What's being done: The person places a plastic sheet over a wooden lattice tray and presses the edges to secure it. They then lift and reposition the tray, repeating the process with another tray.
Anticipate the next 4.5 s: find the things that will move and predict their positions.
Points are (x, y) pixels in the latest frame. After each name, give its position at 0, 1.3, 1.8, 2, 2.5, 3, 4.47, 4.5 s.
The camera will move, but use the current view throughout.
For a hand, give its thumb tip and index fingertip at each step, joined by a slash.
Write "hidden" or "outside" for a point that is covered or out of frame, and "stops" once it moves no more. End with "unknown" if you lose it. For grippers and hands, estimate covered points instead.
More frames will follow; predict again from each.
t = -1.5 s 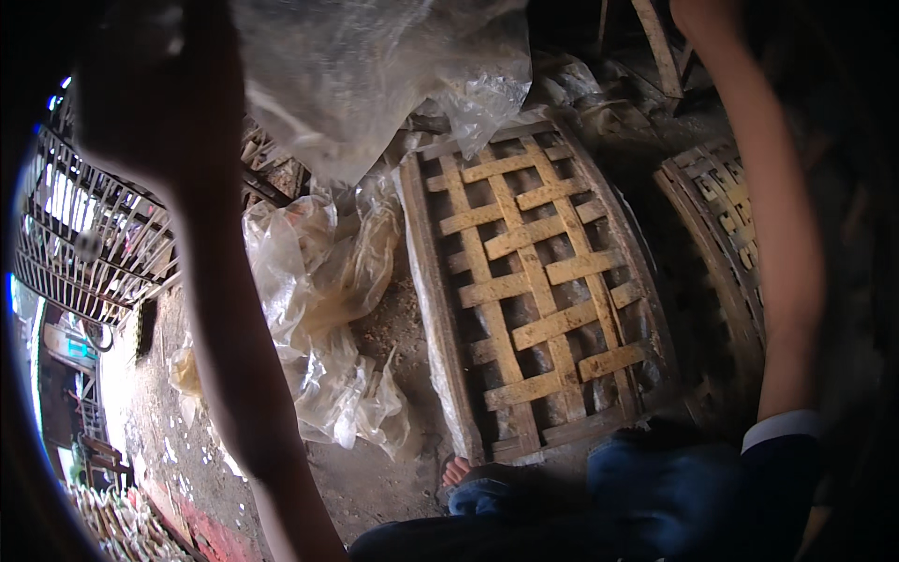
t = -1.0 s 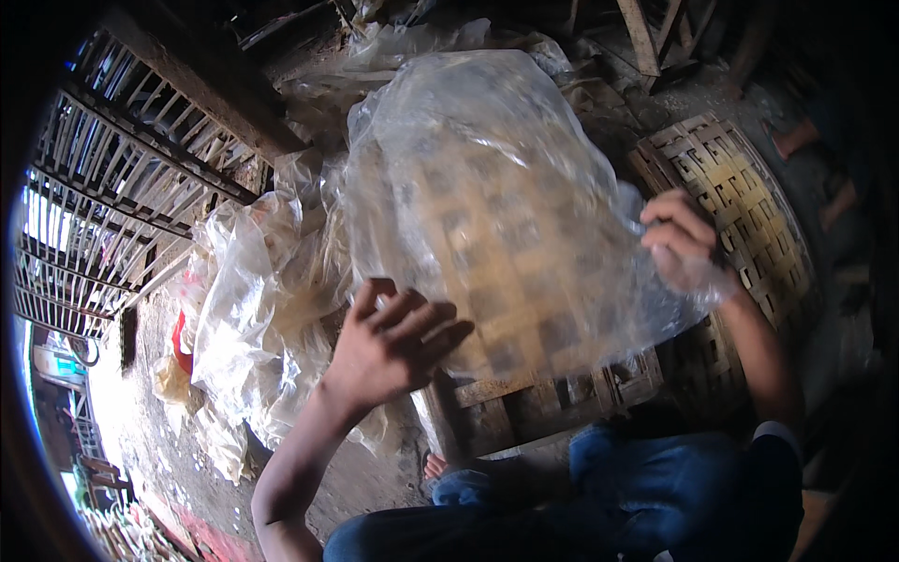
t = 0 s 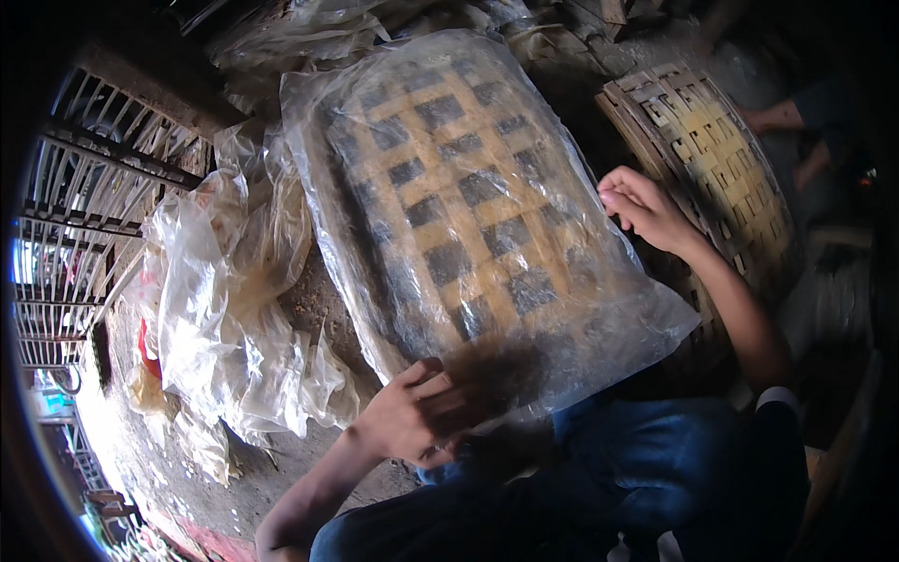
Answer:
woven bamboo lattice tray: (714, 162) (714, 162) (714, 162) (714, 162) (714, 162) (711, 171) (757, 41) (764, 33)
left hand: (456, 435)/(470, 417) (436, 378)/(412, 311) (432, 374)/(411, 310) (427, 374)/(410, 311) (430, 372)/(414, 310) (431, 370)/(411, 313) (343, 27)/outside (334, 19)/outside
right hand: (603, 196)/(605, 199) (673, 187)/(687, 165) (693, 186)/(681, 169) (690, 186)/(681, 170) (693, 184)/(694, 182) (783, 167)/(782, 164) unknown

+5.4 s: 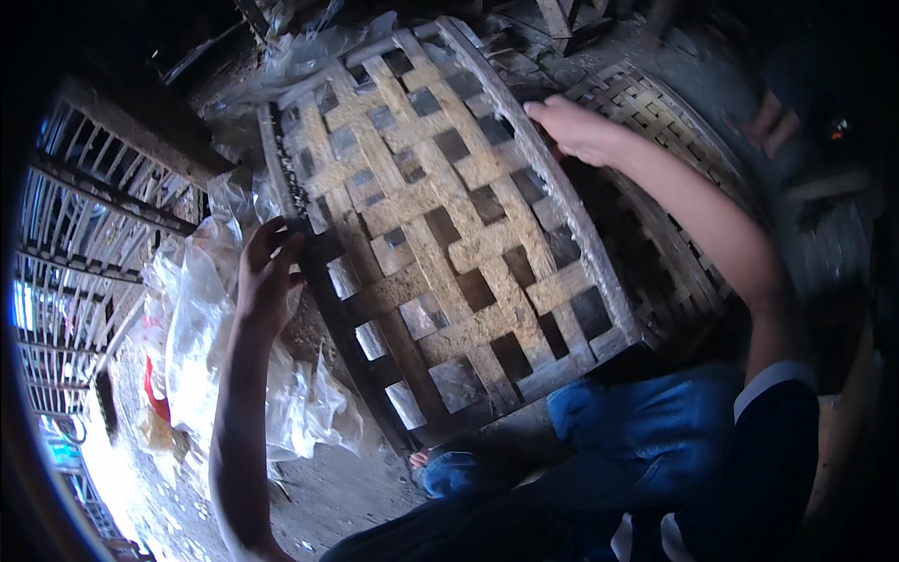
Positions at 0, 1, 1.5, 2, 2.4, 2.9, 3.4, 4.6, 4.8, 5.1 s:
woven bamboo lattice tray: (435, 225) (443, 257) stops
left hand: (295, 234)/(290, 217) (329, 288)/(315, 254) (344, 271)/(321, 254) (348, 265)/(322, 253) (345, 264)/(324, 249) (349, 263)/(321, 252) (254, 251)/(260, 244) (329, 262)/(313, 221) stops
right hand: (524, 103)/(527, 119) (503, 160)/(498, 141) (502, 153)/(501, 133) (500, 152)/(503, 136) (503, 150)/(507, 143) (519, 125)/(523, 126) (430, 115)/(421, 122) (350, 248)/(336, 220) (356, 248)/(339, 231) (354, 250)/(347, 239)

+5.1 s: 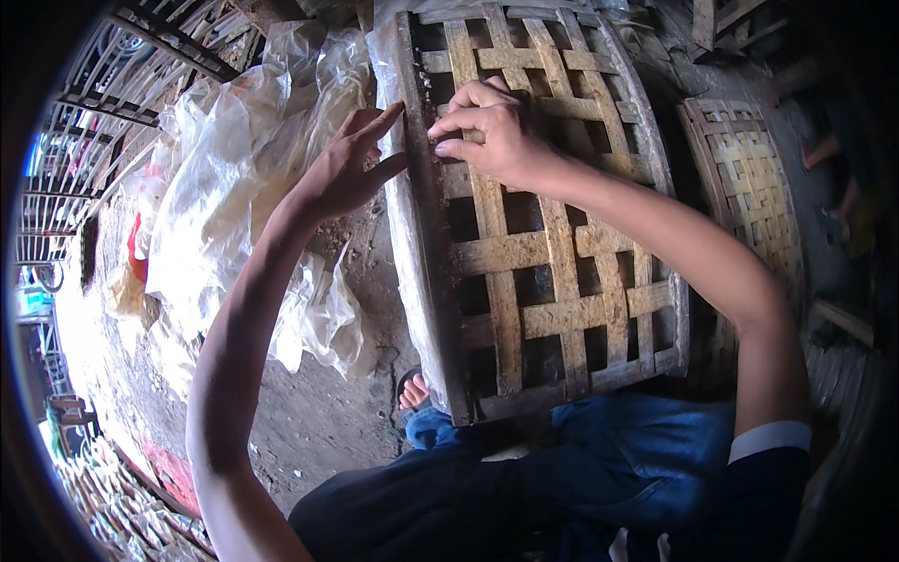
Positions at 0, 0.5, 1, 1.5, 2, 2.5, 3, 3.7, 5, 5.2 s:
left hand: (402, 162)/(400, 101) (400, 162)/(398, 101) (401, 162)/(399, 102) (356, 134)/(346, 87) (273, 180)/(269, 149) (408, 143)/(389, 83) (422, 149)/(397, 84) (424, 151)/(399, 87) (249, 138)/(244, 123) (284, 146)/(273, 122)
right hand: (438, 152)/(434, 137) (436, 170)/(440, 153) (438, 173)/(442, 159) (420, 168)/(434, 160) (313, 242)/(310, 245) (443, 98)/(429, 72) (430, 97)/(423, 84) (428, 122)/(434, 110) (352, 224)/(349, 217) (458, 171)/(459, 155)

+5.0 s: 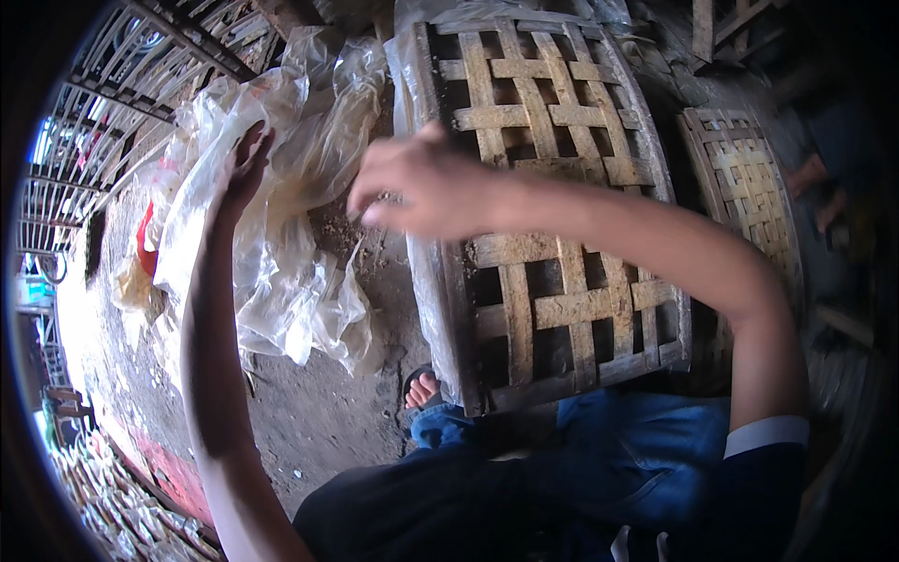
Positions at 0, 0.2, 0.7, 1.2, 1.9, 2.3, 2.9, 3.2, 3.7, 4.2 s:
left hand: (277, 129)/(271, 115) (310, 140)/(299, 116) (343, 150)/(348, 113) (323, 158)/(331, 119) (333, 159)/(341, 121) (329, 157)/(335, 120) (368, 129)/(358, 100) (434, 132)/(403, 89) (435, 137)/(397, 91) (437, 139)/(398, 95)
right hand: (379, 211)/(375, 205) (480, 168)/(481, 154) (488, 189)/(495, 174) (417, 218)/(418, 218) (486, 149)/(491, 138) (461, 141)/(466, 144) (497, 183)/(482, 144) (472, 206)/(463, 167) (476, 200)/(476, 185) (471, 220)/(477, 212)

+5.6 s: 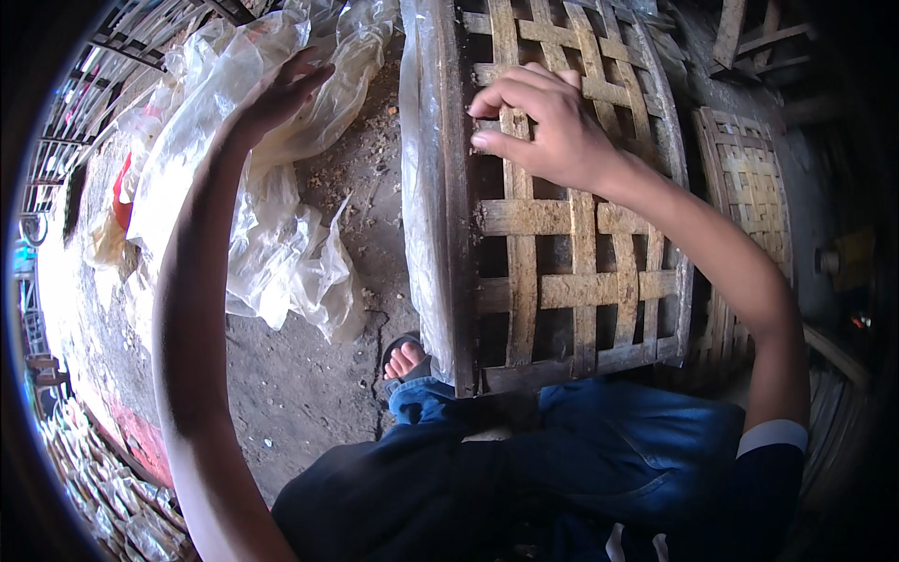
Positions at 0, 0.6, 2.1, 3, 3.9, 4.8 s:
left hand: (331, 67)/(317, 48) (375, 89)/(373, 47) (441, 60)/(408, 13) (438, 57)/(408, 12) (438, 56)/(408, 11) (427, 59)/(403, 18)
right hand: (475, 138)/(475, 120) (472, 152)/(489, 167) (673, 176)/(672, 152) (676, 176)/(678, 161) (674, 178)/(680, 177) (456, 240)/(466, 252)

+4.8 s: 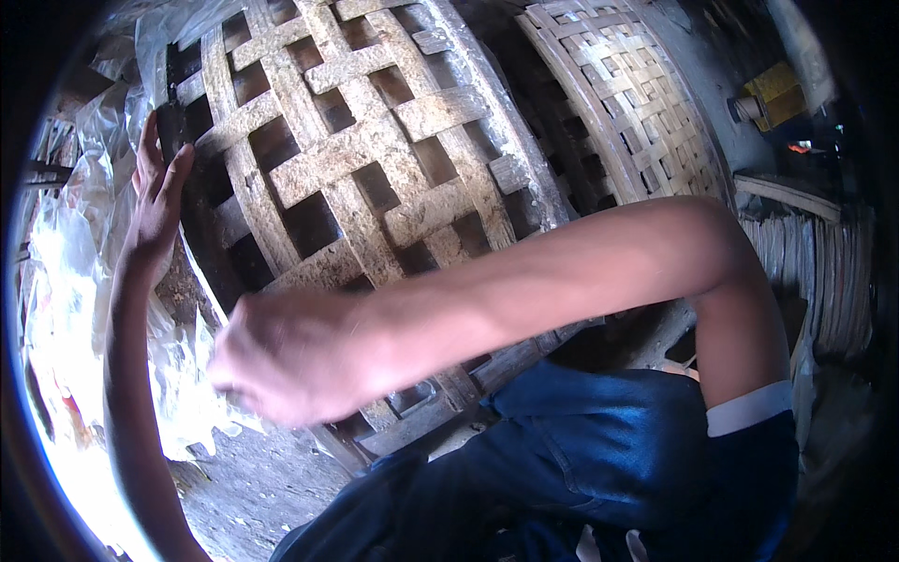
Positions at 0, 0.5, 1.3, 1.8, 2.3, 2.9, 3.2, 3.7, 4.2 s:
left hand: (178, 154)/(148, 122) (182, 151)/(151, 118) (178, 155)/(149, 120) (187, 157)/(151, 124) (183, 171)/(155, 133) (193, 164)/(155, 126) (192, 164)/(154, 125) (193, 158)/(156, 122) (193, 156)/(156, 121)
right hand: (240, 367)/(259, 368) (506, 141)/(479, 129) (516, 154)/(504, 144) (503, 41)/(501, 52) (188, 348)/(159, 349) (420, 8)/outside (415, 10)/outside (445, 4)/(434, 7) (462, 16)/(445, 23)

